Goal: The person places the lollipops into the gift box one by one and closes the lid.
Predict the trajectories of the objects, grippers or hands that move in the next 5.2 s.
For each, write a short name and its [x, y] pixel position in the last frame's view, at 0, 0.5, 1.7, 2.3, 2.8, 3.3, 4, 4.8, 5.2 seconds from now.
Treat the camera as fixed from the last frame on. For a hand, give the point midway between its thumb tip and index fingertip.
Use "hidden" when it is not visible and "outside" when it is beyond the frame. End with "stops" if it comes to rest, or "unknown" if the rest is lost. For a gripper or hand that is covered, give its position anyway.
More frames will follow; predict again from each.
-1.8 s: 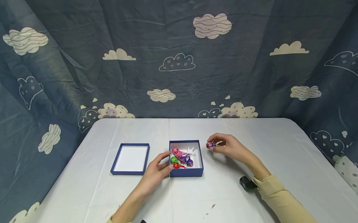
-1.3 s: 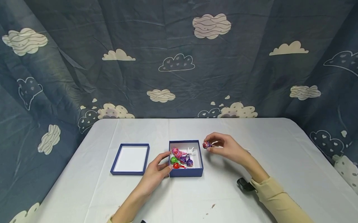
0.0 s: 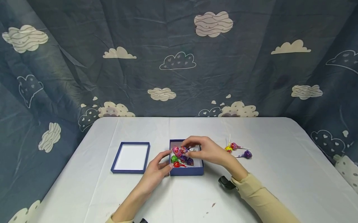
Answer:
purple lollipop: [184, 150] [181, 157] [183, 158] stops
right hand: [189, 151] [185, 158] [187, 155] [191, 152] [201, 150] [215, 147] [227, 144] [232, 147] [231, 147]

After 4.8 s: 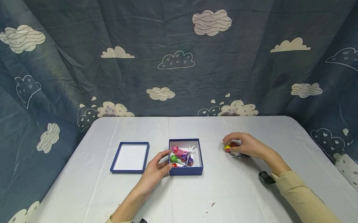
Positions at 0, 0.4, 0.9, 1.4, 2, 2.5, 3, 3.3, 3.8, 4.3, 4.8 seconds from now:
yellow lollipop: [227, 148] [226, 146] [225, 144] [222, 140] [215, 143] [205, 149] [192, 156] [184, 159] [180, 156] [178, 159] [177, 161]
right hand: [231, 147] [231, 147] [229, 145] [225, 141] [218, 143] [208, 149] [196, 157] [189, 159] [185, 157] [182, 160] [182, 162]

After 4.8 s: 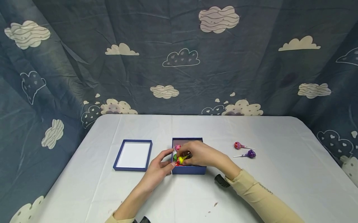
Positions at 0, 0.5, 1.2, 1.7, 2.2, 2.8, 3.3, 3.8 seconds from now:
right hand: [185, 161] [186, 158] [199, 150] [218, 145] [235, 142] [252, 147] [255, 152] [254, 154]

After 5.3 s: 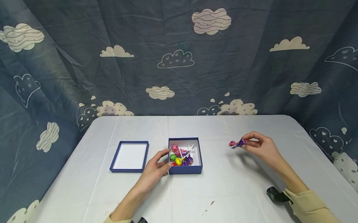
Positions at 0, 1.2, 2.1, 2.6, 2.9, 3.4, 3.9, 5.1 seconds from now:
purple lollipop: [242, 142] [232, 142] [210, 141] [194, 143] [187, 146] [182, 145] stops
right hand: [246, 142] [235, 142] [213, 141] [198, 144] [191, 146] [185, 145] stops

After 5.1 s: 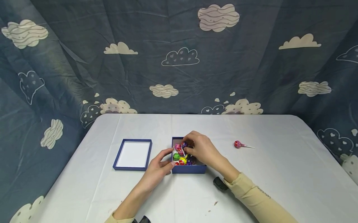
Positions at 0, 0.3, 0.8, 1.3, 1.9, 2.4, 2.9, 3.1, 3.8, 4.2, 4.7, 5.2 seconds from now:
pink lollipop: [238, 144] [238, 144] [238, 144] [238, 144] [238, 144] [238, 144] [238, 144] [238, 144] [237, 144] [235, 142] [228, 143] [213, 145]
right hand: [188, 145] [188, 146] [189, 144] [193, 143] [208, 141] [226, 142] [237, 140] [238, 140] [240, 144] [238, 142] [231, 143] [216, 146]

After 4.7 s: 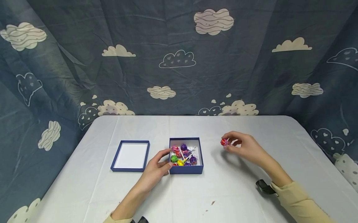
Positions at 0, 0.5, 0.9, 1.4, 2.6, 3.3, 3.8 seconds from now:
pink lollipop: [224, 142] [209, 144] [194, 148] [180, 153] [179, 157] stops
right hand: [227, 143] [213, 145] [198, 149] [186, 154] [183, 156] [184, 152] [188, 150]

